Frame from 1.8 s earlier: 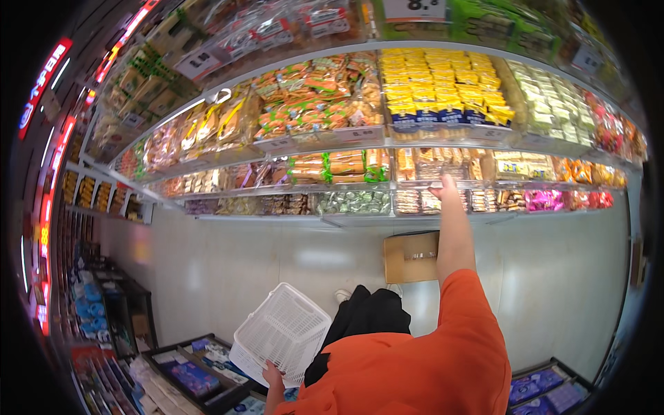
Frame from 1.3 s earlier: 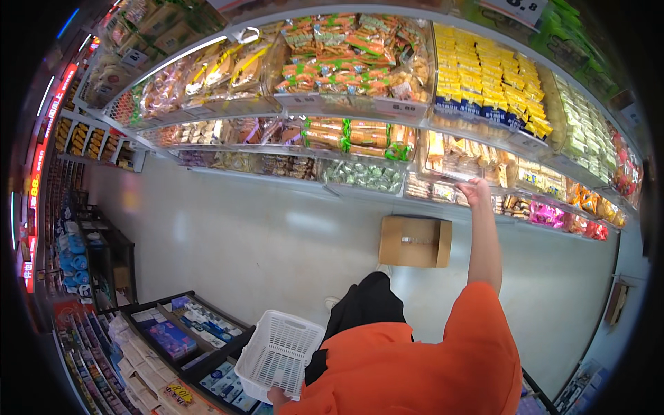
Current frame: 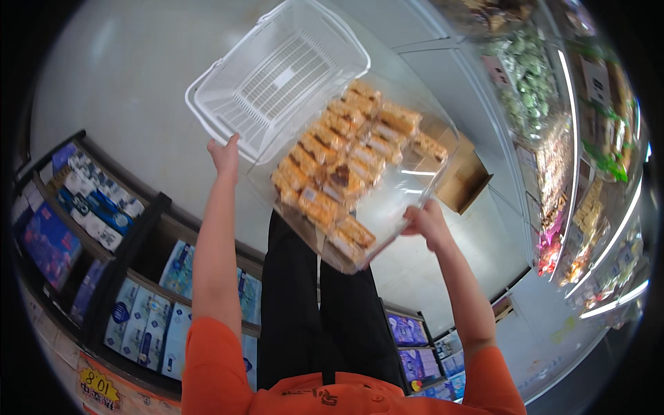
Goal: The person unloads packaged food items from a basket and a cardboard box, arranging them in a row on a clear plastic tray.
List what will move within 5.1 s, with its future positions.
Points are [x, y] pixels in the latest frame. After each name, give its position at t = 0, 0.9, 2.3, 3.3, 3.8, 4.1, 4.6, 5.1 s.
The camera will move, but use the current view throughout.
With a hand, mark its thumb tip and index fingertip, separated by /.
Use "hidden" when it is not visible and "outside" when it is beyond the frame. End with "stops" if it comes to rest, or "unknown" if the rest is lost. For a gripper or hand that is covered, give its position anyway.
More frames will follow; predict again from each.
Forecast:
clear plastic tray bin: [358, 171] [309, 120] [381, 179] [342, 116] [339, 129] [336, 116] [341, 109] [345, 108]
pile of wrapped orange pastries: [348, 161] [323, 109] [265, 98] stops
left hand: [232, 139]/[216, 138] [269, 144]/[267, 162] [381, 251]/[370, 237] [302, 151]/[305, 148] [299, 158]/[301, 155] [301, 156]/[303, 153] [306, 156]/[305, 150] [318, 144]/[332, 139]
right hand: [407, 210]/[404, 207] [336, 142]/[343, 163] [423, 238]/[410, 238] [329, 304]/[334, 300] [343, 300]/[347, 298] [333, 309]/[332, 307] [252, 317]/[252, 316] [258, 311]/[270, 310]

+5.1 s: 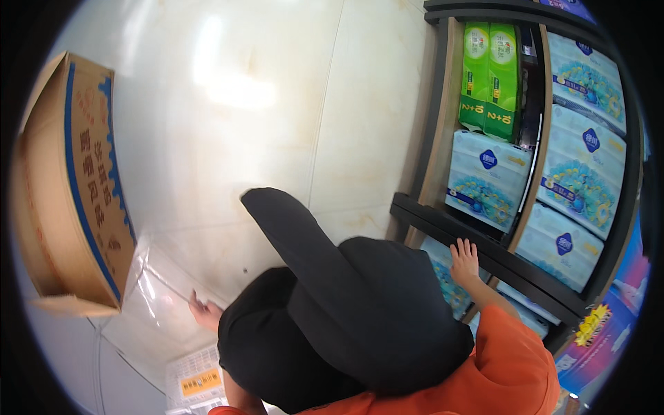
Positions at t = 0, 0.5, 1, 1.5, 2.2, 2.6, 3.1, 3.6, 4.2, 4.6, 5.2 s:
clear plastic tray bin: [156, 301] [155, 313] [158, 294] [160, 295] [153, 293] [169, 301] [189, 295] stops
cardboard box of snacks: [75, 187] [75, 187] [75, 187] [73, 185] [70, 179] [102, 181] [123, 165] stops
left hand: [207, 302]/[189, 290] [210, 303]/[206, 297] [217, 308]/[202, 288] [216, 300]/[204, 284] [212, 295]/[206, 284] [226, 299]/[215, 285] [255, 339]/[249, 332] [389, 280]/[385, 270] [394, 284]/[392, 275] [370, 301]/[367, 295] [314, 315]/[308, 314]
right hand: [454, 267]/[454, 245] [382, 171]/[383, 155] [88, 194]/[34, 212] [66, 241]/[31, 221] [91, 167]/[81, 179] [183, 229]/[180, 226] [310, 187]/[292, 185] [246, 183]/[234, 174] [251, 179]/[239, 170] [269, 176]/[257, 166] [301, 177]/[290, 166]

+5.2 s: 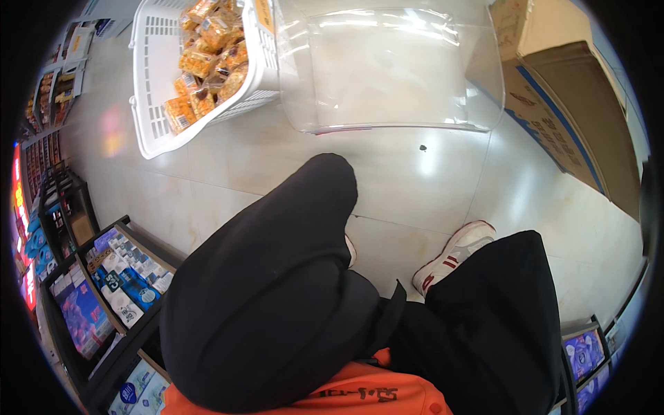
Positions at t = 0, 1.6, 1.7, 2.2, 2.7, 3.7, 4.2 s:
cardboard box of snacks: [560, 99] [560, 99] [560, 99] [560, 99] [560, 99] [561, 114] [536, 177]
left hand: [272, 228]/[271, 218] [268, 202]/[267, 194] [265, 208]/[264, 199] [263, 215]/[262, 207] [265, 220]/[263, 213] [245, 124]/[250, 105] [230, 156]/[227, 147]
right hand: [473, 236]/[481, 226] [455, 281]/[462, 274] [455, 285]/[462, 277] [462, 283]/[468, 275] [469, 289]/[474, 281] [565, 223]/[565, 222] [487, 301]/[501, 301]

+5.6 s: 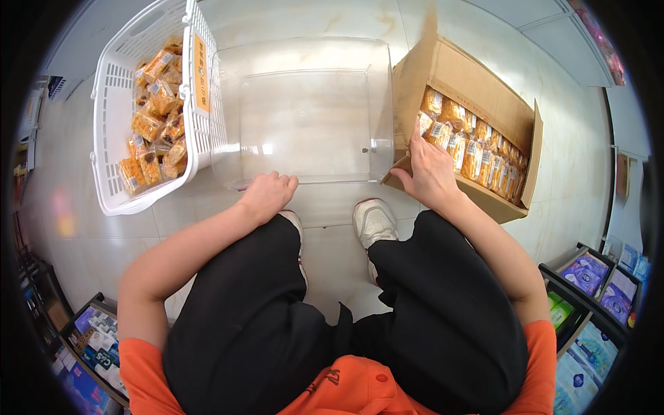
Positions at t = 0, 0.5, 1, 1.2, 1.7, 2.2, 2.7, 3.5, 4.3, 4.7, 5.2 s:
clear plastic tray bin: [306, 114] [310, 122] [308, 147] [325, 109] stops
cardboard box of snacks: [467, 130] [464, 150] [468, 152] [478, 154] [469, 140] [464, 140] [466, 139] [463, 137] [467, 141] [473, 132] [473, 132]
left hand: [278, 194]/[287, 180] [292, 206]/[305, 188] [297, 221]/[302, 213] [354, 231]/[359, 228] [361, 192]/[385, 166] [372, 180]/[403, 171] [410, 177]/[430, 148] [409, 177]/[427, 146] [410, 170]/[429, 134] [377, 185]/[405, 154] [252, 210]/[258, 182]
right hand: [398, 169]/[412, 140] [433, 216]/[425, 199] [415, 200]/[406, 145] [445, 153]/[442, 148] [481, 53]/[473, 63] [434, 57]/[438, 37] [441, 60]/[440, 37] [460, 83]/[455, 59] [528, 170]/[537, 171] [451, 135]/[465, 124] [427, 139]/[443, 129]

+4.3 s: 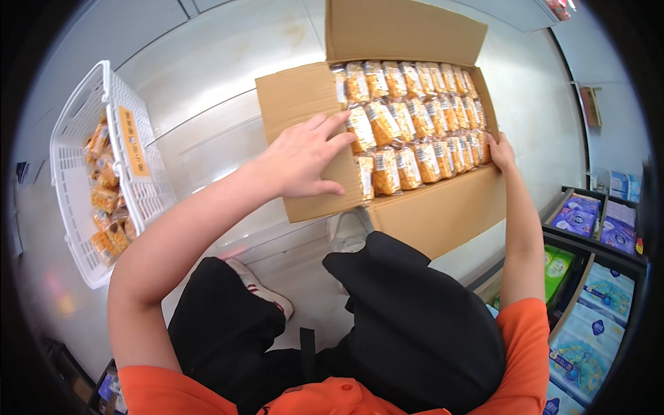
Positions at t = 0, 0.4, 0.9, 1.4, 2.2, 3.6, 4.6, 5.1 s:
cardboard box of snacks: [405, 127] [392, 135] stops
wrapped pastry with dark fruit: hidden hidden hidden [392, 132] [238, 212] [307, 221] [316, 219] [311, 221]
wrapped orange pastry: hidden hidden hidden hidden [196, 244] [243, 256] [91, 191] [113, 175]
left hand: [337, 183]/[349, 139] [302, 211]/[321, 172] [204, 258]/[202, 231] [219, 248]/[216, 227] [215, 263]/[221, 216] [258, 306]/[262, 225] [80, 182]/[93, 177] [125, 176]/[112, 185]
right hand: [485, 135]/[496, 133] [378, 129]/[395, 112] [356, 140]/[373, 124] [383, 129]/[399, 121] [260, 264]/[246, 224] [325, 262]/[318, 194] [338, 252]/[338, 188] [324, 251]/[325, 181]

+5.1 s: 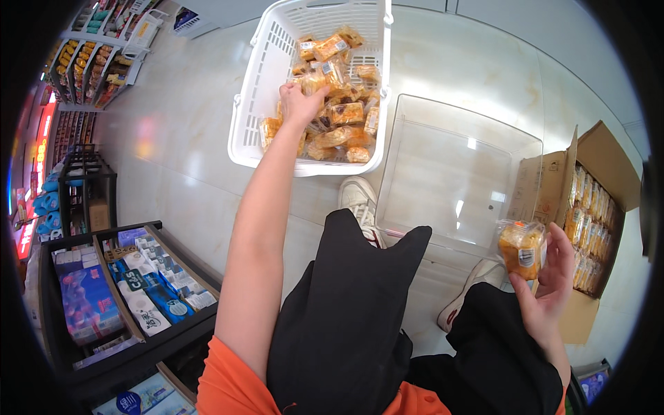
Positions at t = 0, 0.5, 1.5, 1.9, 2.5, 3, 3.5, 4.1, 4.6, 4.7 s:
wrapped pastry with dark fruit: [522, 249] [513, 274] [539, 313] [544, 312] [544, 309] [538, 311] [472, 343] [460, 352] stops
wrapped orange pastry: [311, 81] [303, 88] [505, 236] [508, 239] [508, 242] [507, 234] [486, 239] [483, 247] [491, 242] [491, 243]
wrapped orange pastry: hidden [314, 107] [432, 260] [428, 262] [424, 266] [426, 264] [399, 235] [402, 224] [416, 226] [418, 229]
left hand: [328, 90]/[301, 89] [323, 86]/[320, 90] [461, 252]/[487, 227] [447, 255]/[483, 241] [444, 268]/[483, 258] [439, 289]/[490, 254] [402, 224]/[483, 205] [403, 197]/[474, 212] [410, 192]/[473, 226] [410, 193]/[473, 229]
right hand: [515, 277]/[550, 228] [502, 301]/[526, 260] [520, 352]/[510, 271] [529, 357]/[513, 269] [532, 354]/[517, 272] [511, 341]/[515, 275] [480, 323]/[476, 311] [476, 330]/[460, 319] [478, 326]/[467, 318] [478, 326]/[467, 318]

